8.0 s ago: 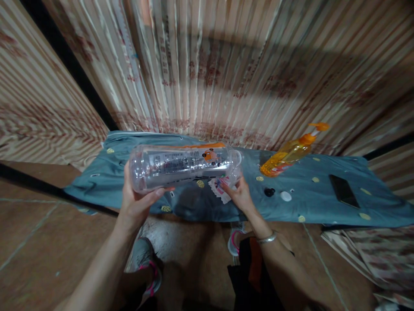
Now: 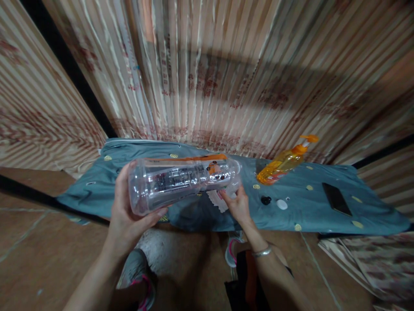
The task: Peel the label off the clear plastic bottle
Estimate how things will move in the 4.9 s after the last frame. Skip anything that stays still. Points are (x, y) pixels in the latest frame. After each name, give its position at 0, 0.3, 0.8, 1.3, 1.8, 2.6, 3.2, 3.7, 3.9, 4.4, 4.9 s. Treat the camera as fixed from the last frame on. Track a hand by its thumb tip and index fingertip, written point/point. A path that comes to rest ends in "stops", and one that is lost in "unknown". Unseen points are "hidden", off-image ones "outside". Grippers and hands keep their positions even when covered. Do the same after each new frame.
left hand: (169, 207)/(136, 161) (167, 211)/(134, 161) (168, 209)/(134, 160) (169, 211)/(133, 160) (169, 210)/(134, 159) (166, 211)/(132, 161) (164, 208)/(132, 164) (163, 211)/(128, 162) stops

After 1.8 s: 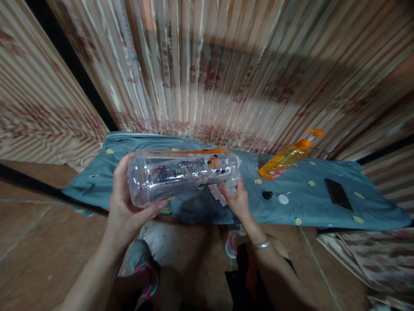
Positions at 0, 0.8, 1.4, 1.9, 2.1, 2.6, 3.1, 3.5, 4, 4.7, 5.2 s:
left hand: (171, 201)/(136, 151) (168, 202)/(134, 152) (166, 199)/(134, 156) (165, 203)/(129, 153) (165, 204)/(128, 153) (163, 204)/(128, 154) (164, 203)/(130, 153) (164, 203)/(128, 153) (163, 205)/(128, 153) stops
right hand: (221, 185)/(229, 175) (221, 185)/(229, 175) (221, 185)/(229, 176) (220, 186)/(233, 172) (219, 187)/(234, 170) (221, 186)/(229, 175) (221, 186)/(228, 176) (220, 186)/(228, 175) (220, 186)/(228, 176) (219, 187)/(235, 170) (221, 186)/(230, 173)

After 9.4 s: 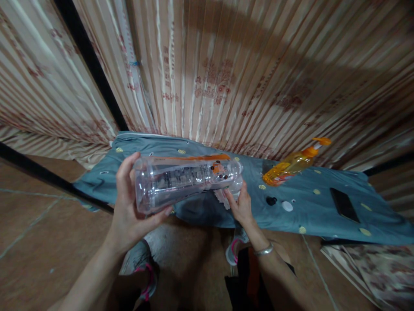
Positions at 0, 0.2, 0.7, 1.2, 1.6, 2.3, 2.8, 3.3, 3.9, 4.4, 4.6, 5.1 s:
left hand: (174, 205)/(138, 152) (177, 204)/(139, 152) (180, 205)/(140, 150) (179, 206)/(138, 150) (182, 206)/(142, 149) (186, 208)/(146, 148) (185, 207)/(144, 147) (183, 204)/(145, 145) (182, 206)/(143, 149) stops

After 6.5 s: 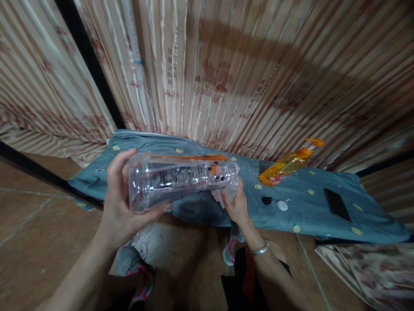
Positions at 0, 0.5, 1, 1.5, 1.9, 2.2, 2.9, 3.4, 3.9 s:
left hand: (175, 204)/(137, 145) (176, 206)/(137, 145) (177, 204)/(138, 144) (178, 208)/(137, 144) (173, 206)/(133, 146) (173, 207)/(132, 145) (169, 204)/(130, 146) stops

